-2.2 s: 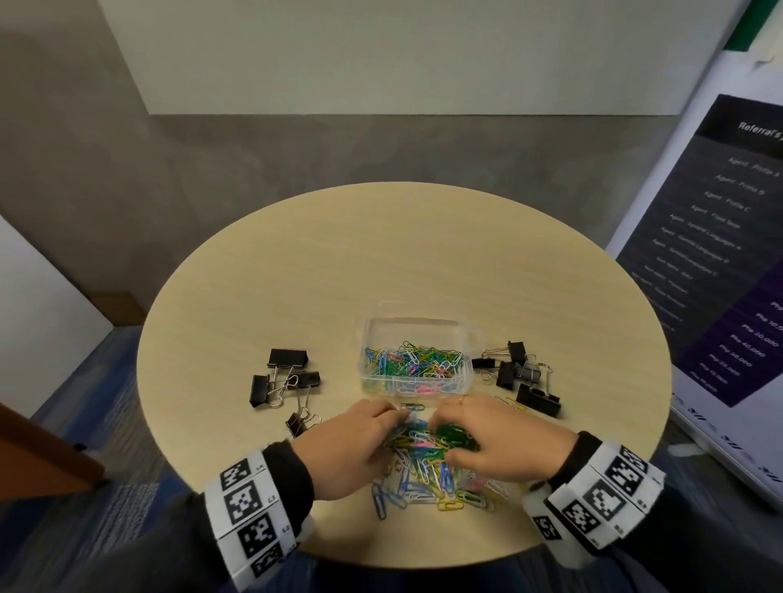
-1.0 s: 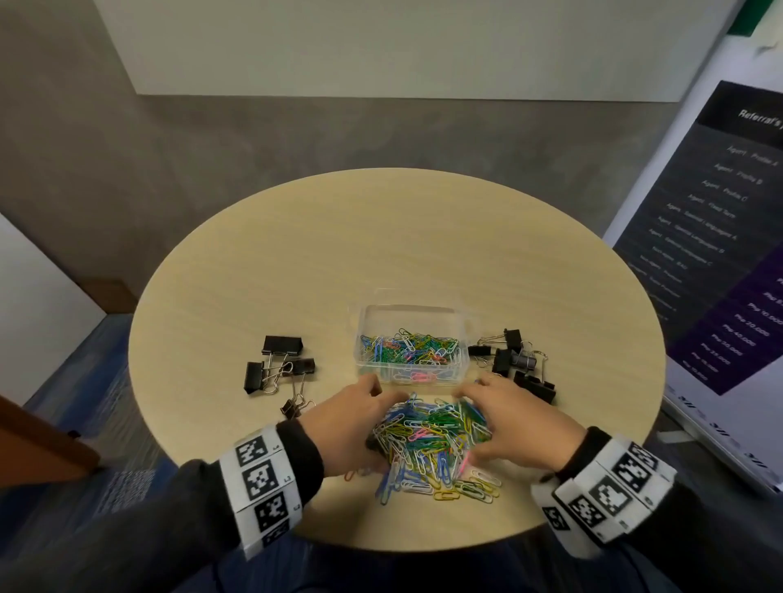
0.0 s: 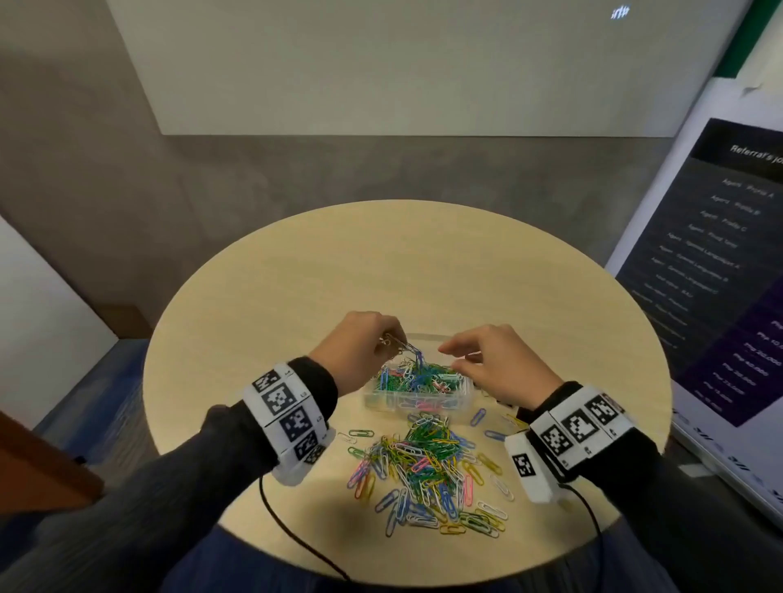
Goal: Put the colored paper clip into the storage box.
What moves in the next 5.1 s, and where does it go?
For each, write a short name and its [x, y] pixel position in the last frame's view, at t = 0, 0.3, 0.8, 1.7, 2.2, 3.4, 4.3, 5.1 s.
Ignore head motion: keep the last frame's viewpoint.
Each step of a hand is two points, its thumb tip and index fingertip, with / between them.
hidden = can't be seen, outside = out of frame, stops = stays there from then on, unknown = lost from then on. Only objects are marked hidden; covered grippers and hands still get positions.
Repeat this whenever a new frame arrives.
left hand: [398, 345]/[406, 339] [410, 396]/[422, 374] [392, 411]/[402, 389] [400, 437]/[404, 399] [390, 448]/[394, 407] [395, 445]/[401, 440] [396, 393]/[406, 369] [390, 431]/[399, 421]
right hand: [451, 361]/[437, 347] [432, 413]/[419, 370] [425, 499]/[399, 429] [432, 404]/[423, 400] [427, 407]/[416, 394] [451, 361]/[437, 352] [444, 467]/[419, 432] [440, 364]/[423, 351]

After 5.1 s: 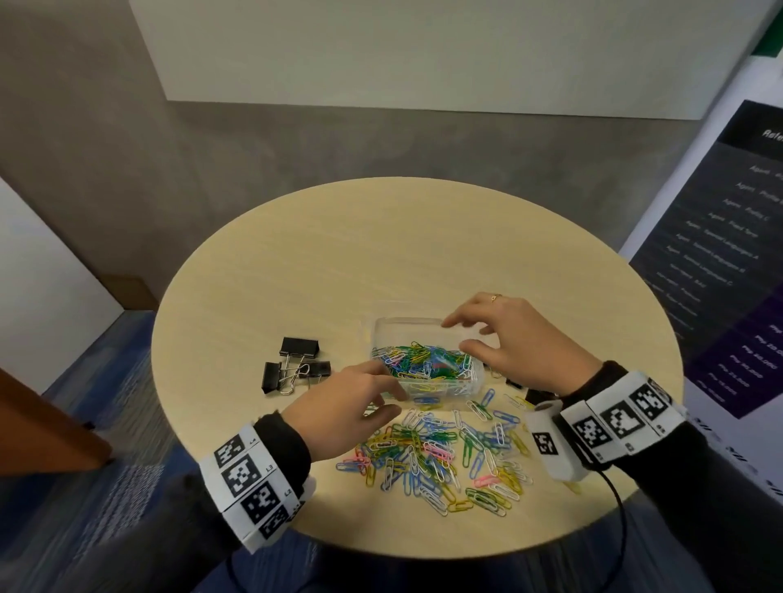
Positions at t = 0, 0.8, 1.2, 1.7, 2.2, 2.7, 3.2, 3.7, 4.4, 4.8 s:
bunch of colored paper clips: [433, 457] [433, 457] [437, 455] [436, 453] [444, 457] [441, 458] [439, 457] [434, 459] [441, 444] [445, 446]
left hand: [405, 407]/[413, 398] [421, 447]/[432, 415] [421, 437]/[428, 417] [417, 439]/[427, 398] [433, 455]/[440, 413] [417, 474]/[419, 414] [391, 455]/[396, 391] [366, 471]/[378, 407] [424, 436]/[431, 402] [411, 419]/[421, 408]
right hand: [457, 342]/[440, 328] [471, 431]/[459, 427] [459, 351]/[456, 342] [490, 368]/[478, 365] [483, 441]/[465, 407] [486, 451]/[468, 409] [546, 477]/[548, 473] [519, 478]/[518, 419] [455, 428]/[436, 416] [469, 411]/[464, 408]

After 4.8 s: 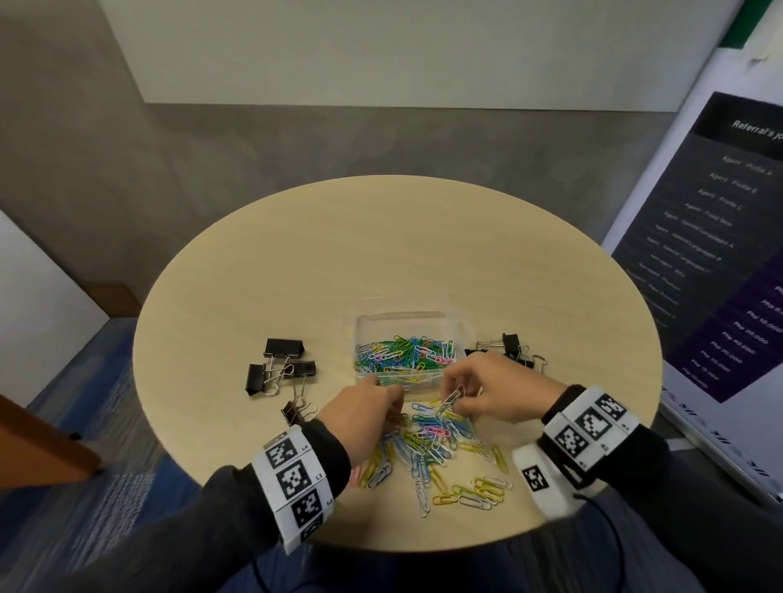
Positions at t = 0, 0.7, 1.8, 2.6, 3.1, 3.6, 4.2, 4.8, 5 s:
bunch of colored paper clips: [423, 443] [413, 449] [432, 457] [417, 458] [421, 450] [417, 440] [411, 440] [408, 443] [404, 440]
left hand: [391, 416]/[401, 405] [392, 403]/[397, 395] [389, 455]/[405, 408] [353, 490]/[350, 443] [406, 520]/[413, 402] [397, 439]/[401, 409] [392, 401]/[396, 399] [387, 366]/[400, 339] [385, 400]/[401, 362]
right hand: [448, 407]/[442, 404] [458, 374]/[451, 373] [493, 440]/[483, 390] [480, 515]/[494, 474] [435, 493]/[424, 401] [429, 437]/[429, 426] [427, 343]/[428, 339] [409, 467]/[403, 410] [417, 436]/[411, 416]

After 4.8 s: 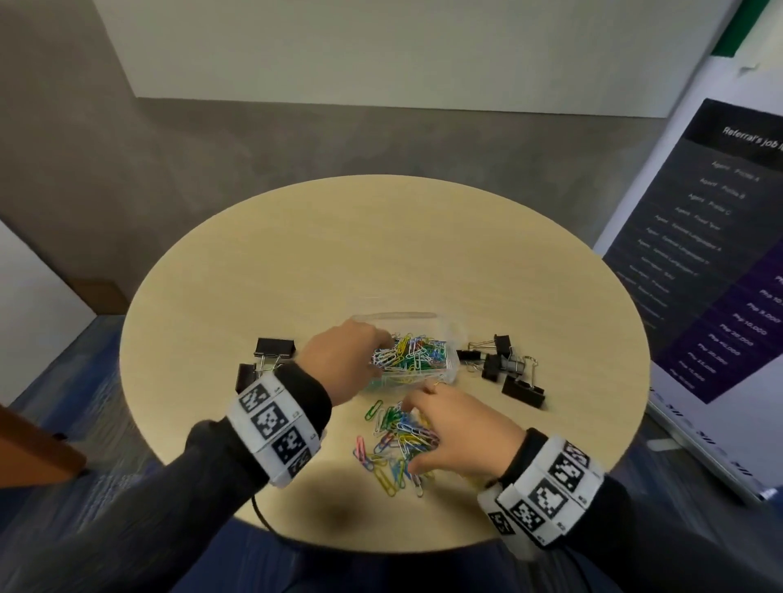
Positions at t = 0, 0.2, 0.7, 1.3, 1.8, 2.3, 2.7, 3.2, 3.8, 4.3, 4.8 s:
bunch of colored paper clips: [404, 443] [400, 439] [413, 442] [401, 440] [408, 438] [406, 443] [396, 442] [421, 446] [418, 448] [432, 444] [423, 436]
left hand: [383, 365]/[396, 338] [381, 399]/[397, 361] [372, 390]/[382, 348] stops
right hand: [405, 466]/[399, 409] [413, 435]/[407, 416] [421, 350]/[416, 341] [404, 451]/[396, 409] [415, 401]/[414, 394] [394, 415]/[386, 397] [394, 441]/[387, 428] [408, 356]/[409, 346] [421, 456]/[397, 391] [450, 458]/[427, 437] [436, 408]/[431, 415]

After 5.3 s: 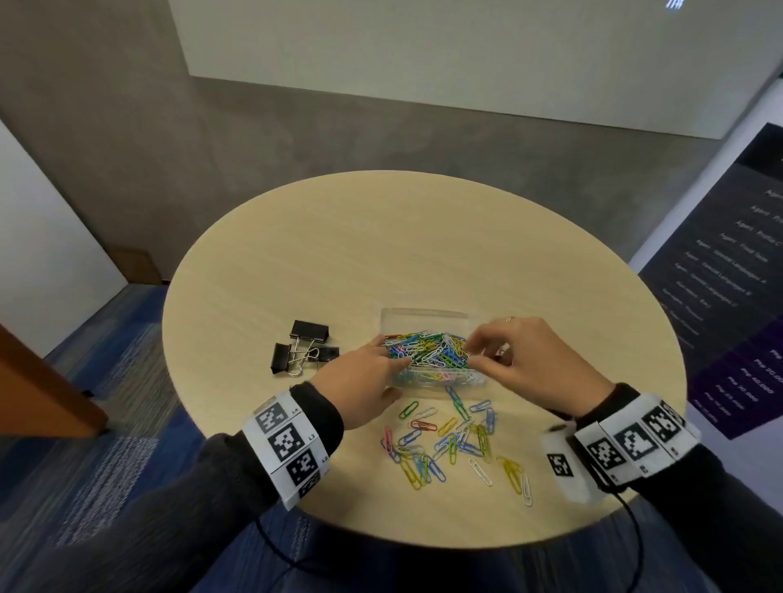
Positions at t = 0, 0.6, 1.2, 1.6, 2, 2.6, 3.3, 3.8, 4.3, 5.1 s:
right hand: [465, 360]/[463, 356] [445, 452]/[429, 436] [462, 341]/[456, 336] [471, 439]/[465, 398] [471, 454]/[467, 438] [482, 387]/[474, 385] [525, 498]/[519, 467] [480, 457]/[490, 456] [461, 367]/[460, 348] [452, 421]/[454, 420]

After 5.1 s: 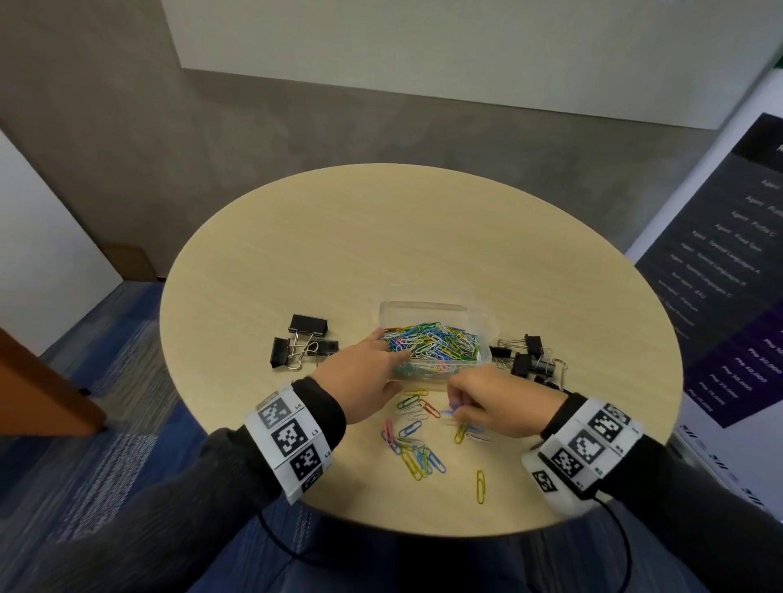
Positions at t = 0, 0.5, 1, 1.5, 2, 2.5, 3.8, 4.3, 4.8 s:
bunch of colored paper clips: [438, 425] [429, 435] [434, 432] [421, 438] [421, 438] [421, 438] [416, 434] [431, 417] [467, 338]
right hand: [451, 412]/[454, 410] [460, 367]/[470, 362] [448, 436]/[447, 427] [456, 353]/[459, 348] [454, 439]/[450, 438] [472, 479]/[460, 459] [411, 451]/[403, 384] [437, 413]/[434, 410] [463, 339]/[461, 342]

